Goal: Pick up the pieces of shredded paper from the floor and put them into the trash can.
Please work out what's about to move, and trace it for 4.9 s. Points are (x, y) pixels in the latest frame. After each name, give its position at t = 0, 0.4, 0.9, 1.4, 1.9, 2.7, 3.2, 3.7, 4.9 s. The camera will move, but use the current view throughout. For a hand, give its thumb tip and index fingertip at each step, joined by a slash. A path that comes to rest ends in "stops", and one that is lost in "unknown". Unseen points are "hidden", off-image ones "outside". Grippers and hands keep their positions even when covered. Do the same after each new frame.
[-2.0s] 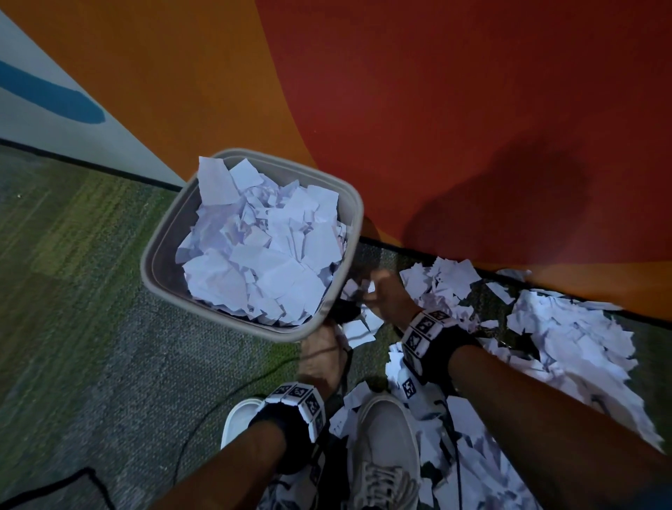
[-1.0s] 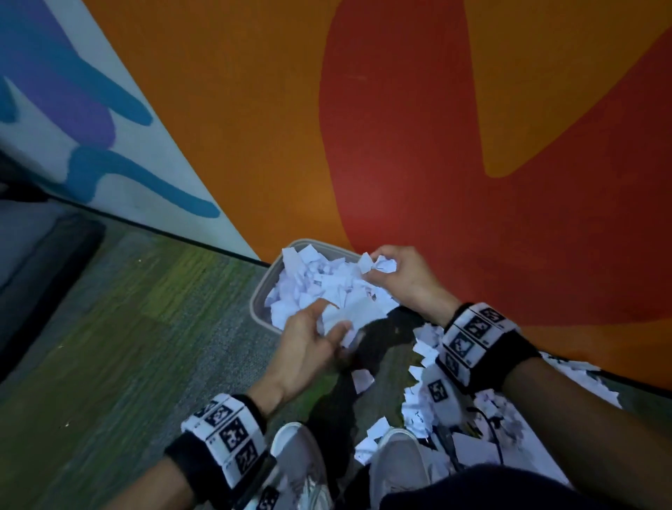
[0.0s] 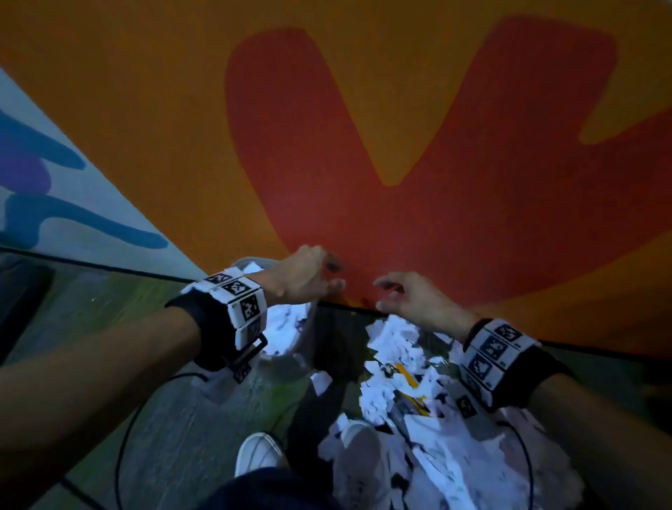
bunch of white paper scraps: (394, 332) (394, 332) (394, 332) (383, 332) (375, 337) (353, 282) (260, 274) (253, 288) hidden
left hand: (345, 282)/(344, 275) (403, 364)/(399, 349) (384, 389)/(377, 370) (363, 344)/(362, 337) (357, 348)/(362, 338) (336, 281)/(333, 270) (252, 284)/(243, 271) (241, 296)/(241, 268) (370, 321)/(371, 313)
right hand: (378, 307)/(376, 289) (446, 380)/(447, 375) (380, 348)/(395, 321) (403, 340)/(398, 339) (386, 351)/(384, 335) (371, 291)/(368, 282) (265, 280)/(268, 270) (281, 306)/(273, 268) (393, 334)/(391, 322)

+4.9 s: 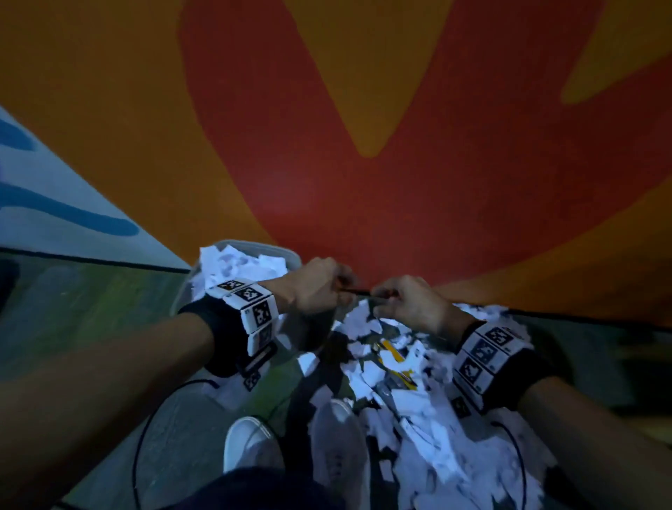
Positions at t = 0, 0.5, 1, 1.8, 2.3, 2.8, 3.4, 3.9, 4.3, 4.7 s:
handful of torn white paper: hidden hidden hidden (417, 335) (368, 288) (233, 240) (217, 264) (220, 275) (220, 275) hidden
handful of torn white paper: hidden hidden hidden (475, 361) (451, 310) (309, 248) (244, 262) (241, 267) (241, 267) hidden
left hand: (353, 300)/(355, 292) (400, 375)/(403, 351) (465, 400)/(458, 353) (421, 339)/(415, 317) (376, 285)/(373, 269) (241, 236)/(233, 240) (232, 292)/(228, 272) (218, 291)/(206, 256) (236, 320)/(233, 297) (244, 323)/(240, 300)
right hand: (377, 312)/(375, 301) (446, 374)/(461, 350) (453, 357)/(467, 348) (469, 370)/(471, 363) (450, 316)/(455, 307) (305, 242)/(313, 231) (234, 279)/(247, 261) (244, 283)/(248, 248) (259, 315)/(269, 298) (260, 319)/(270, 299)

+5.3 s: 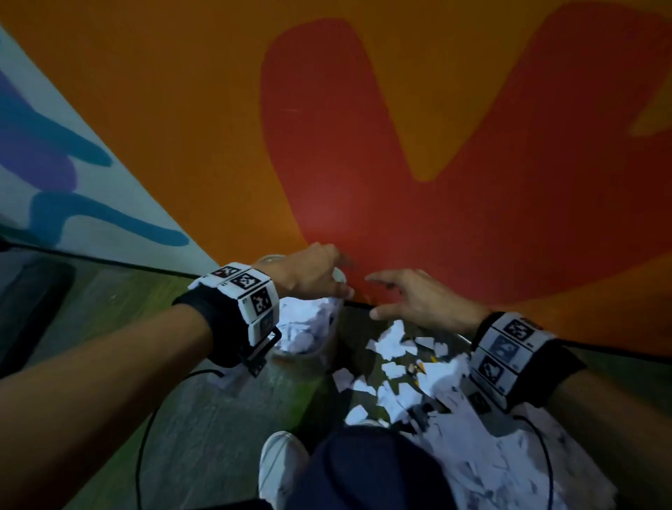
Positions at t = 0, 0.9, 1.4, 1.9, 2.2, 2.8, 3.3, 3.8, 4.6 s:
handful of torn white paper: hidden hidden (491, 425) (498, 359) (462, 303) (259, 277) (273, 283) (269, 291) hidden
handful of torn white paper: hidden hidden (533, 444) (590, 402) (571, 353) (306, 275) (295, 286) (297, 291) hidden
left hand: (356, 293)/(353, 276) (481, 490)/(508, 432) (476, 434)/(499, 429) (487, 353)/(497, 349) (460, 295)/(455, 298) (261, 277)/(257, 282) (288, 313)/(279, 303) (277, 313)/(270, 277) (277, 315)/(274, 291)
right hand: (372, 315)/(367, 275) (507, 488)/(544, 433) (517, 450)/(525, 429) (577, 414)/(578, 393) (555, 370)/(556, 347) (307, 294)/(300, 274) (288, 318)/(295, 281) (307, 309)/(305, 274) (305, 306)/(304, 284)

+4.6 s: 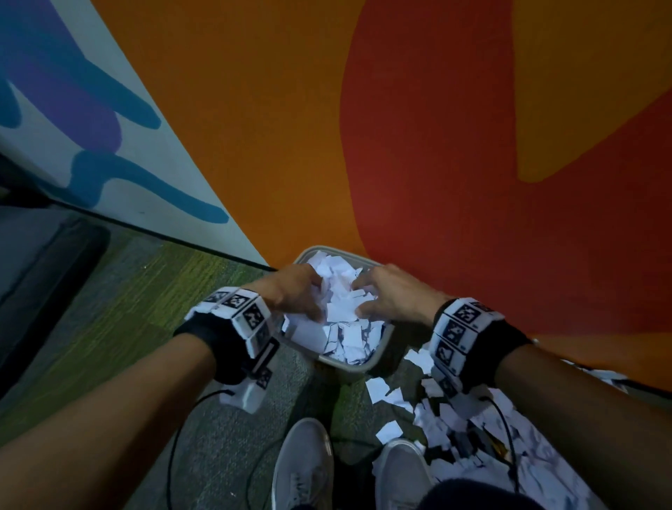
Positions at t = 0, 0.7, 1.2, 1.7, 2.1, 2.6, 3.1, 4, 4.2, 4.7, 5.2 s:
handful of torn white paper: hidden hidden hidden hidden (568, 424) (566, 424) (550, 327) (320, 284) (320, 298) (323, 295) (318, 298)
handful of torn white paper: hidden hidden hidden (595, 440) (614, 441) (637, 437) (648, 377) (343, 281) (339, 295) (339, 299) (343, 291)
left hand: (324, 317)/(321, 287) (548, 383)/(535, 365) (580, 470)/(577, 405) (556, 451)/(565, 423) (593, 485)/(586, 427) (562, 435)/(571, 426) (524, 352)/(539, 349) (322, 317)/(321, 301) (326, 318)/(325, 315) (327, 319)/(328, 301) (315, 287)/(312, 260)
right hand: (357, 311)/(355, 284) (639, 442)/(635, 423) (614, 453)/(638, 444) (570, 438)/(567, 422) (602, 442)/(603, 425) (624, 445)/(623, 422) (634, 389)/(642, 397) (340, 299)/(338, 277) (339, 316)/(341, 300) (339, 318)/(339, 299) (349, 308)/(344, 267)

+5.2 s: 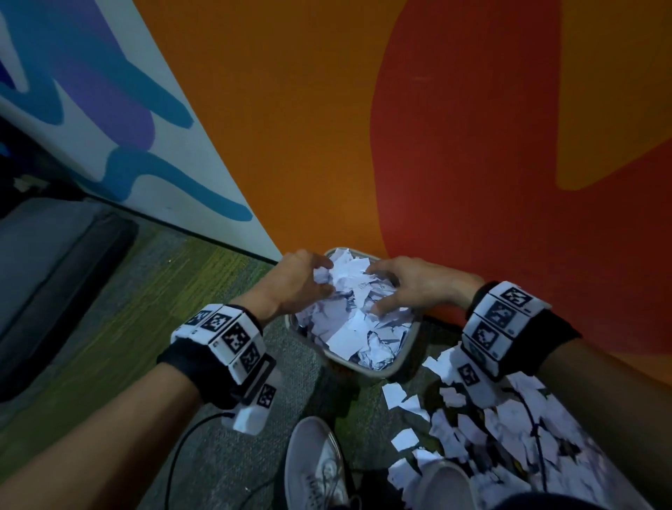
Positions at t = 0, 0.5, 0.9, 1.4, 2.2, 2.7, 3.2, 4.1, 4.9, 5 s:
handful of torn white paper: hidden hidden hidden hidden hidden hidden (609, 478) (502, 265) (346, 288) (346, 294)
handful of torn white paper: hidden hidden hidden hidden hidden hidden outside (563, 306) (367, 294) (365, 298)
left hand: (339, 288)/(336, 261) (348, 355)/(349, 306) (342, 337)/(351, 301) (440, 305)/(445, 270) outside/(619, 469) outside/(604, 505) (571, 471)/(612, 475) (494, 272)/(489, 271) (348, 317)/(344, 305) (343, 322)/(339, 313)
right hand: (372, 312)/(367, 269) (366, 350)/(381, 330) (371, 340)/(368, 315) (480, 323)/(463, 280) outside outside outside (563, 301)/(569, 281) (366, 320)/(367, 306) (366, 323)/(369, 316)

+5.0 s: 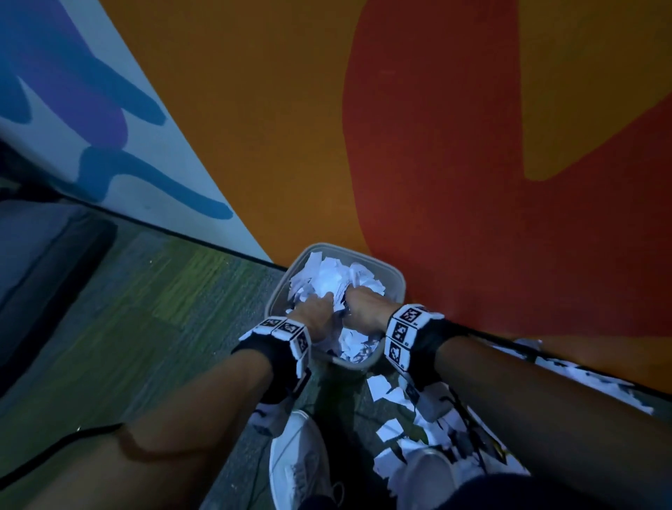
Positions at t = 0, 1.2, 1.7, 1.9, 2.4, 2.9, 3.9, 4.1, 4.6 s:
small bunch of white paper scraps: hidden hidden hidden hidden hidden hidden (551, 386) (545, 354) (378, 266)
handful of torn white paper: hidden hidden hidden hidden hidden (598, 399) (585, 375) (591, 347) (444, 268)
left hand: (325, 318)/(322, 308) (331, 341)/(338, 322) (329, 331)/(337, 306) (352, 299)/(356, 273) (538, 341)/(526, 324) (570, 420)/(568, 371) (550, 395)/(562, 397) (546, 362)/(558, 364) (381, 274)/(385, 274)
right hand: (346, 317)/(350, 310) (353, 337)/(364, 317) (354, 327)/(348, 291) (376, 307)/(372, 265) (575, 380)/(573, 363) (616, 413)/(642, 401) (587, 398)/(587, 394) (599, 374)/(604, 366) (454, 294)/(451, 286)

